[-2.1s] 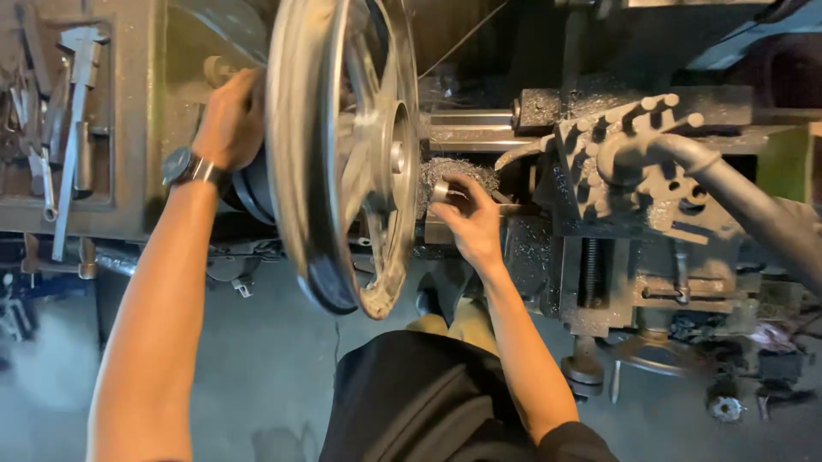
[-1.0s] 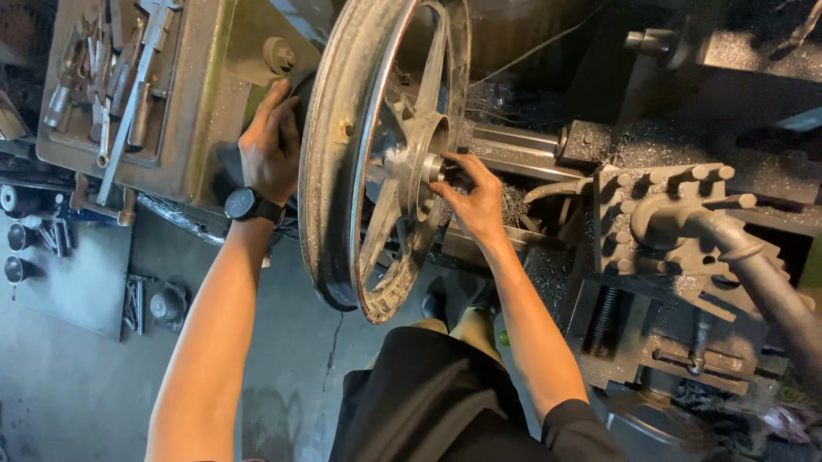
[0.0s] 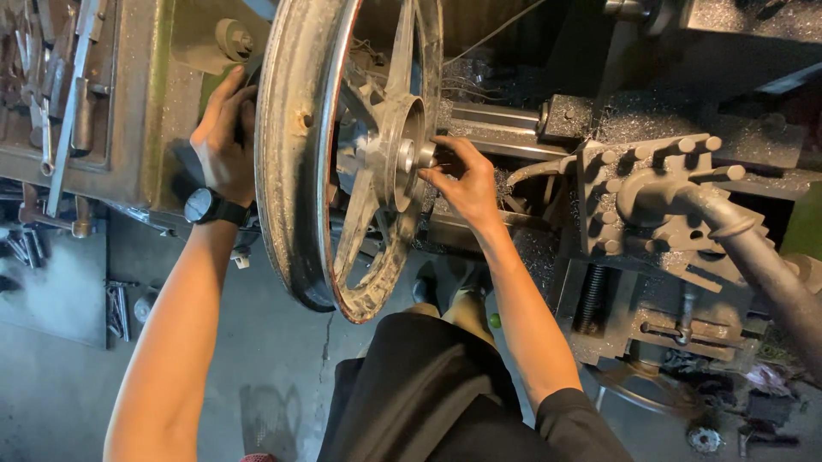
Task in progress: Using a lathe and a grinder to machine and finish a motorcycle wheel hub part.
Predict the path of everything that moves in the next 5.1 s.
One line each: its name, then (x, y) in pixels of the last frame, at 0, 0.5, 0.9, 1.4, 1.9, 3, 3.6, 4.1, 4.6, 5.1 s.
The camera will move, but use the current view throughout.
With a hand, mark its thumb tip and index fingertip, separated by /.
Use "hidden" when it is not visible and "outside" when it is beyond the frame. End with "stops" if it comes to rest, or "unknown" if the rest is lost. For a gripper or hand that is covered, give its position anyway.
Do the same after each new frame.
small steel sleeve ring: (425, 154) (411, 155) (410, 155) (412, 152) (439, 307) outside outside outside outside outside
left hand: (246, 101)/(251, 87) (248, 102)/(250, 87) (266, 105)/(250, 84) (246, 97)/(249, 81) (237, 113)/(229, 97) outside outside outside outside outside
right hand: (422, 173)/(433, 138) (410, 175)/(417, 137) (408, 176)/(414, 135) (402, 175)/(415, 134) (431, 319)/(439, 289) outside outside outside outside outside

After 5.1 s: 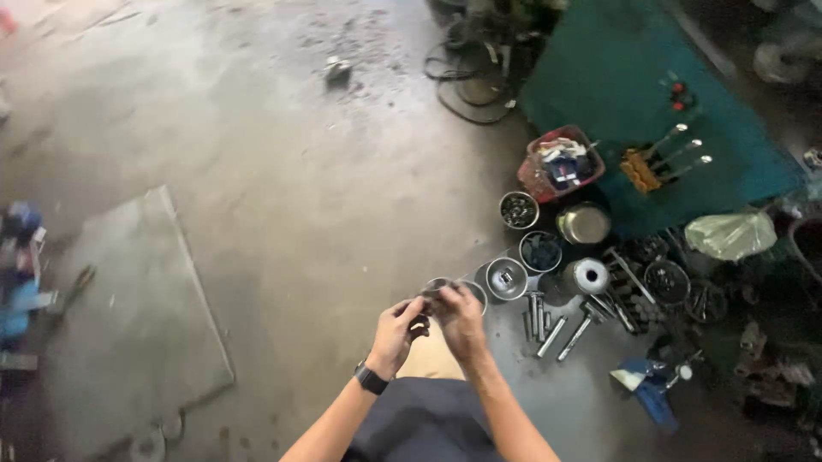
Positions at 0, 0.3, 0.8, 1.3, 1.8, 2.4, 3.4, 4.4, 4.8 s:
small steel sleeve ring: (434, 294) (475, 143) outside outside outside outside stops
left hand: (417, 302)/(427, 305) (430, 138)/(437, 145) outside outside outside outside outside stops
right hand: (447, 291)/(440, 283) (485, 144)/(477, 141) outside outside outside outside outside outside outside

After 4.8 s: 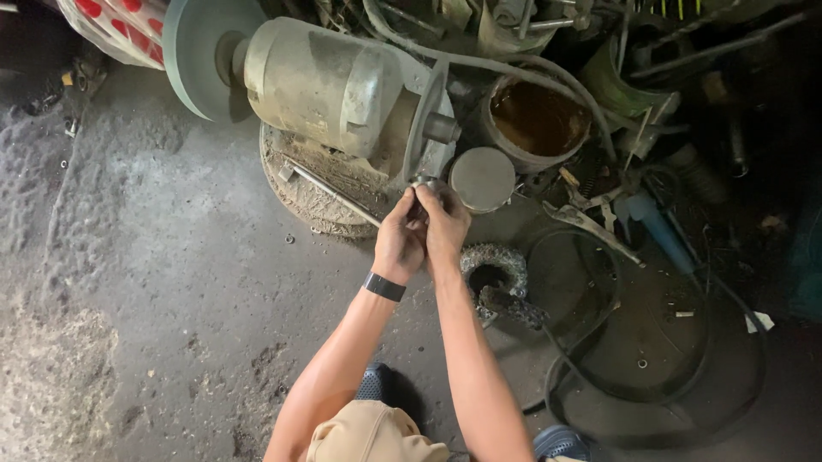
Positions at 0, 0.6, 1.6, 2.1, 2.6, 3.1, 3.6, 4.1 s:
small steel sleeve ring: (421, 184) (423, 188) (425, 187) (424, 187) (424, 188) (425, 189) (476, 196) (537, 285)
left hand: (406, 192)/(419, 191) (407, 192)/(421, 191) (409, 194)/(423, 192) (407, 194)/(419, 193) (408, 194)/(421, 191) (409, 193)/(424, 190) (321, 161)/(314, 156) (327, 167)/(328, 161)
right hand: (425, 189)/(426, 183) (432, 192)/(430, 190) (427, 192)/(429, 185) (427, 192)/(430, 185) (427, 193)/(432, 185) (431, 193)/(430, 186) (462, 195)/(488, 184) (525, 281)/(545, 279)

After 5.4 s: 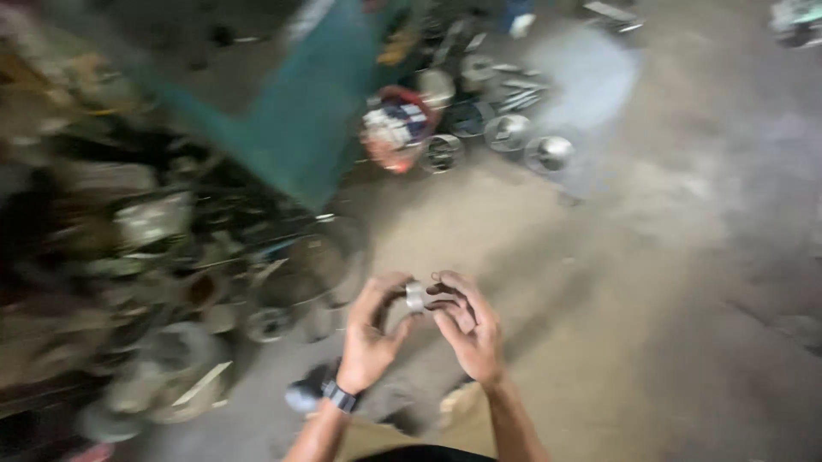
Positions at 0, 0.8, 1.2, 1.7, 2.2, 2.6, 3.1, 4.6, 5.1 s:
small steel sleeve ring: (415, 296) outside outside outside outside outside outside outside outside
left hand: (420, 319)/(407, 272) outside outside outside outside outside outside outside outside
right hand: (434, 320)/(437, 280) outside outside outside outside outside outside outside outside

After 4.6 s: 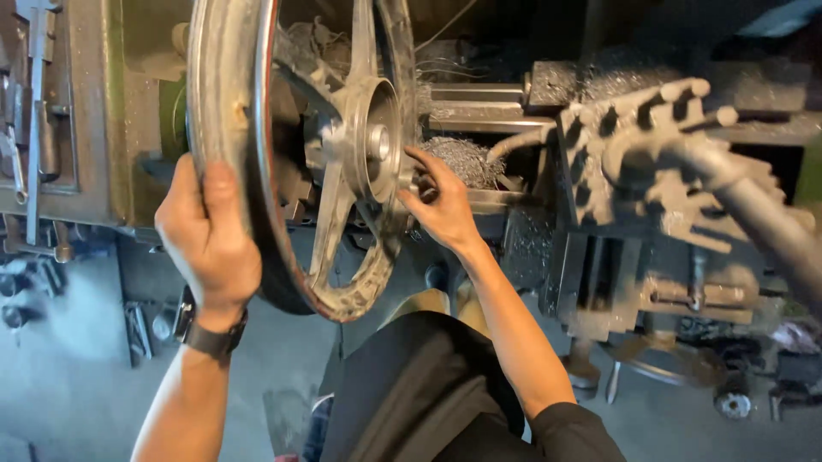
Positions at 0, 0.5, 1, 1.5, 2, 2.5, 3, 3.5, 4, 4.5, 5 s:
gray alloy motorcycle wheel: (315, 135) (316, 137) (313, 135) (313, 134) (312, 134) (318, 133) (333, 162) (313, 138) stops
small steel sleeve ring: (408, 175) (419, 149) (415, 143) (396, 129) (394, 125) (395, 136) (416, 198) hidden hidden hidden hidden
small brass-colored tapping tool: hidden hidden hidden hidden hidden hidden hidden (589, 293) (436, 153) (452, 161) (445, 167)
left hand: (215, 162)/(224, 193) (215, 162)/(243, 168) (216, 158)/(246, 175) (214, 157)/(247, 167) (215, 156)/(248, 162) (224, 151)/(248, 160) (301, 223)/(286, 184) (415, 122)/(411, 115) (389, 142)/(381, 137) (387, 144)/(380, 137) (394, 143)/(416, 114)
right hand: (399, 195)/(405, 150) (395, 179)/(405, 125) (398, 172)/(410, 131) (384, 161)/(395, 120) (384, 159)/(389, 115) (386, 160)/(396, 119) (670, 262)/(684, 256) (555, 268)/(576, 246) (416, 160)/(426, 134) (425, 158)/(429, 140) (427, 167)/(428, 151)

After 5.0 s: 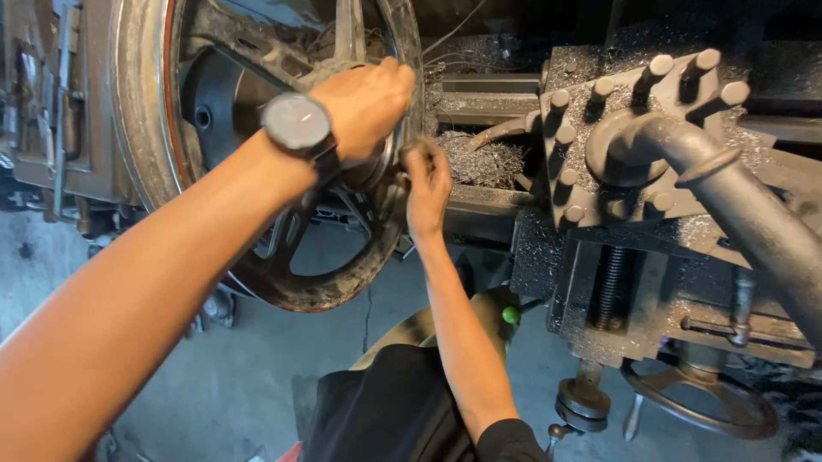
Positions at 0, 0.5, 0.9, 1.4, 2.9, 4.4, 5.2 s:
gray alloy motorcycle wheel: (276, 118) (276, 118) (276, 118) (296, 130) (312, 124) (321, 124) (306, 131)
small steel sleeve ring: hidden (452, 293) (445, 291) (393, 211) (369, 158) (386, 142) (358, 130)
small brass-colored tapping tool: (419, 154) (541, 180) (728, 219) stops
left hand: (363, 127)/(385, 96) (454, 315)/(463, 261) (451, 314)/(440, 261) (211, 257)/(132, 229) (165, 152)/(180, 180) (150, 215)/(169, 198) (138, 156)/(170, 187)
right hand: (411, 156)/(418, 140) (773, 260)/(795, 248) (661, 280)/(686, 256) (398, 231)/(404, 190) (377, 167)/(395, 112) (387, 157)/(394, 118) (364, 151)/(369, 109)

